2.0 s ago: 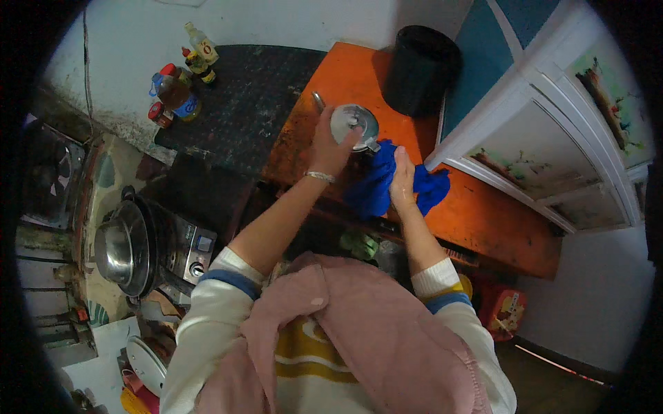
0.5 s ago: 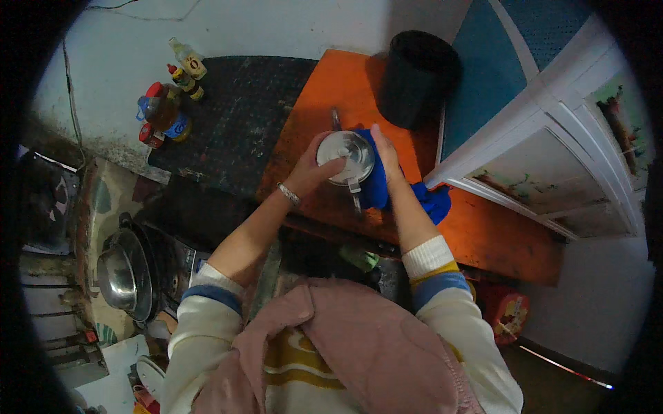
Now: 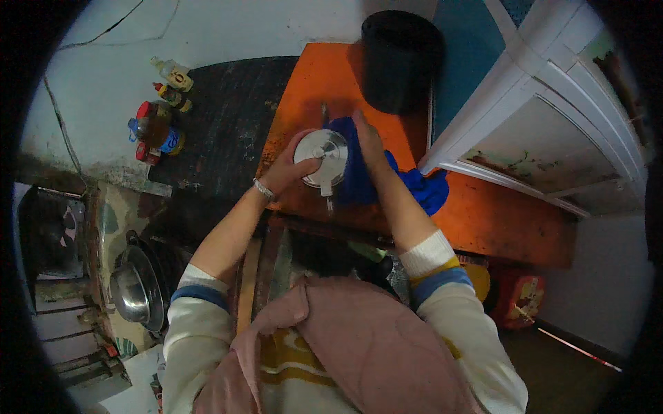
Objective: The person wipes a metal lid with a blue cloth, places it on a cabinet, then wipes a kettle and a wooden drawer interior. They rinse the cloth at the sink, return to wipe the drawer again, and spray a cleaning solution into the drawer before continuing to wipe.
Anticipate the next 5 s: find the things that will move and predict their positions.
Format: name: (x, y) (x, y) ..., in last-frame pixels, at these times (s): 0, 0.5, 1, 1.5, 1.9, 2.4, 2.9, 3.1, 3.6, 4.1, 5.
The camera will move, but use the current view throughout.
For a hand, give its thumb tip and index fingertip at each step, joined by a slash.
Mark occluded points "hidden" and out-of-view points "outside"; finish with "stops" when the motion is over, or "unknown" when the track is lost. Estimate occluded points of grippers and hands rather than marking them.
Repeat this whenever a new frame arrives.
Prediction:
steel oil pot with lid and spout: (321, 159) (308, 158) (314, 151) (310, 154) (303, 157) (306, 154) (306, 150) (308, 148) (305, 145) (319, 147) (308, 150)
blue cloth: (354, 164) (358, 169) (344, 145) (365, 142) (348, 158) (334, 158) (337, 166) (329, 176) (326, 175) (365, 152) (324, 140)
left hand: (319, 162)/(316, 133) (298, 160)/(300, 125) (329, 162)/(310, 128) (318, 163)/(309, 131) (316, 170)/(309, 133) (318, 168)/(309, 123) (320, 165)/(299, 112) (316, 164)/(302, 118) (314, 157)/(298, 122) (316, 171)/(336, 123) (305, 131)/(306, 116)
right hand: (355, 110)/(345, 122) (349, 136)/(354, 140) (319, 126)/(329, 105) (358, 117)/(367, 96) (334, 145)/(346, 129) (324, 118)/(310, 124) (339, 149)/(327, 147) (331, 172)/(327, 161) (320, 175)/(329, 166) (357, 131)/(349, 131) (305, 117)/(298, 108)

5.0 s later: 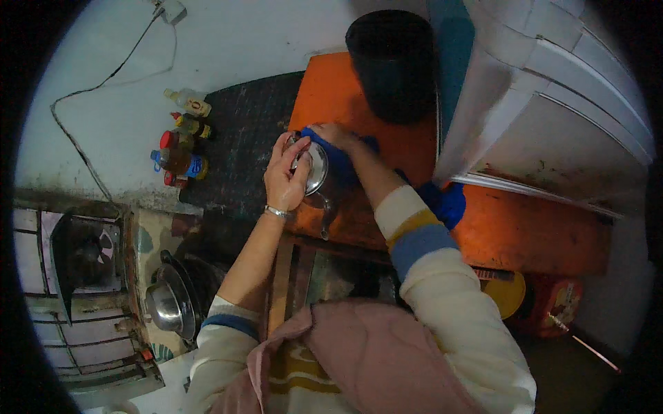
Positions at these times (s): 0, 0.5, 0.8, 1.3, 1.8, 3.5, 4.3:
steel oil pot with lid and spout: (314, 173) (303, 154) (316, 172) (315, 166) (327, 172) (326, 160) (324, 158)
blue cloth: (338, 156) (335, 183) (336, 155) (344, 201) (382, 210) (318, 222) (314, 229)
left hand: (306, 155)/(306, 140) (305, 156)/(306, 141) (303, 157)/(303, 140) (305, 150)/(302, 138) (289, 152)/(296, 139) (325, 128)/(324, 127) (320, 127)/(319, 127)
right hand: (315, 136)/(308, 126) (315, 171)/(319, 149) (319, 121)/(306, 131) (357, 175)/(351, 169) (406, 181)/(390, 174) (323, 199)/(319, 200) (325, 203)/(318, 200)

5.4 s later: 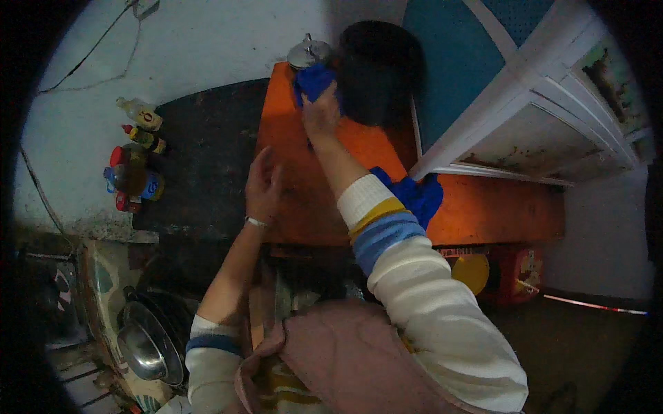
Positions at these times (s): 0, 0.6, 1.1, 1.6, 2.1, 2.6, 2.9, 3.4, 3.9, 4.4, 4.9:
steel oil pot with lid and spout: (310, 58) (313, 75) (313, 75) (313, 75) (313, 75) hidden hidden hidden hidden hidden hidden
blue cloth: (313, 87) (518, 216) (407, 193) (375, 170) hidden hidden hidden hidden hidden hidden hidden
blue cloth: (416, 196) (400, 192) (298, 317) (285, 402) outside outside outside outside outside outside outside
left hand: (278, 170)/(268, 152) (420, 210)/(430, 194) (269, 317)/(280, 309) (270, 413)/(269, 403) outside outside outside outside outside outside outside
right hand: (306, 96)/(335, 81) (530, 201)/(524, 189) (393, 204)/(393, 182) (360, 178)/(364, 152) (268, 373)/(251, 363) outside outside outside outside outside outside

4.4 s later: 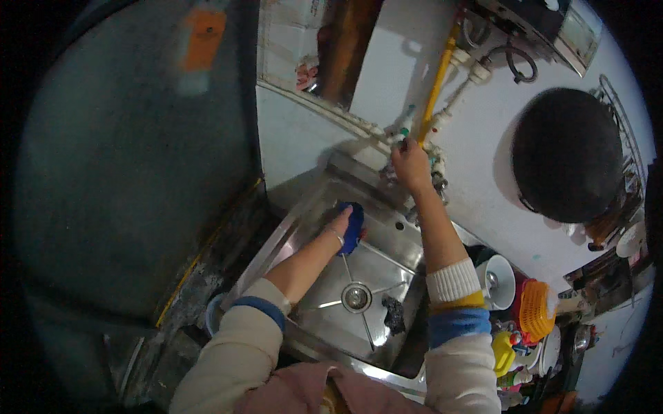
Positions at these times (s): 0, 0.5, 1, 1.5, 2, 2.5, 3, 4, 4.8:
blue cloth: (351, 227) (364, 220) (358, 220) (348, 220) (355, 215) (362, 225) (356, 218) (356, 223) hidden
left hand: (349, 205)/(358, 215) (363, 192)/(372, 212) (352, 205)/(362, 217) (348, 208)/(357, 213) (354, 208)/(360, 213) (370, 180)/(377, 192) (349, 194)/(365, 206) (364, 203)/(364, 214) (377, 219)/(368, 219)
right hand: (390, 149)/(407, 140) (400, 194)/(400, 192) (364, 204)/(365, 205) (352, 209)/(355, 217) (357, 212)/(361, 218) (372, 195)/(367, 195) (357, 210)/(358, 206) (360, 226)/(354, 198) (359, 238)/(360, 237)

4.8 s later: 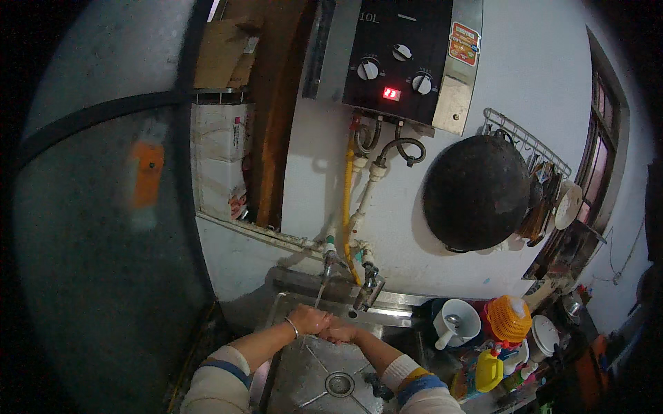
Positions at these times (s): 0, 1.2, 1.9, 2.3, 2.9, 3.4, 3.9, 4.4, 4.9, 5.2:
blue cloth: hidden hidden (325, 342) (348, 357) (352, 362) (362, 377) (386, 392) (397, 413) (371, 394) outside
left hand: (330, 316)/(323, 317) (332, 317)/(325, 324) (348, 269)/(329, 244) (343, 267)/(331, 240) (335, 270)/(335, 246) (369, 384)/(379, 364) (391, 398)/(393, 391) outside/(402, 411) (331, 362)/(342, 361) outside
right hand: (321, 335)/(322, 334) (319, 337)/(322, 333) (324, 357)/(328, 351) (347, 371)/(350, 369) (352, 374)/(353, 368) (369, 393)/(368, 371) (396, 398)/(396, 376) (394, 394)/(368, 393) (424, 390)/(411, 397) outside

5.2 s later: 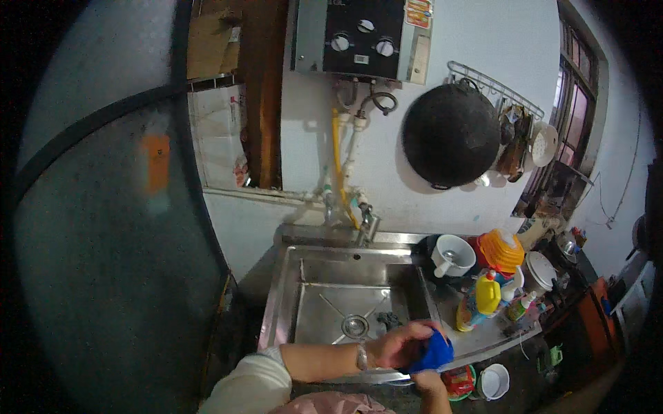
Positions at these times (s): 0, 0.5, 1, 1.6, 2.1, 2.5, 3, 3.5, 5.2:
blue cloth: hidden (605, 304) (605, 304) (605, 304) (605, 304) (605, 304) (605, 304) (605, 304) (614, 322)
blue cloth: (433, 353) outside outside (575, 356) (561, 320) (467, 296) (521, 297) (521, 297) hidden
left hand: (424, 332)/(439, 340) (495, 393)/(493, 395) (538, 391)/(536, 393) (573, 355)/(574, 340) (583, 308)/(577, 299) (476, 278)/(457, 264) (545, 277)/(547, 266) (600, 301)/(601, 296) (566, 299)/(563, 302)
right hand: (409, 352)/(417, 331) outside (568, 413)/outside (594, 339)/(590, 339) (585, 315)/(579, 309) (559, 333)/(554, 333) (560, 366)/(557, 367) (585, 373)/(582, 375) (607, 327)/(609, 328)

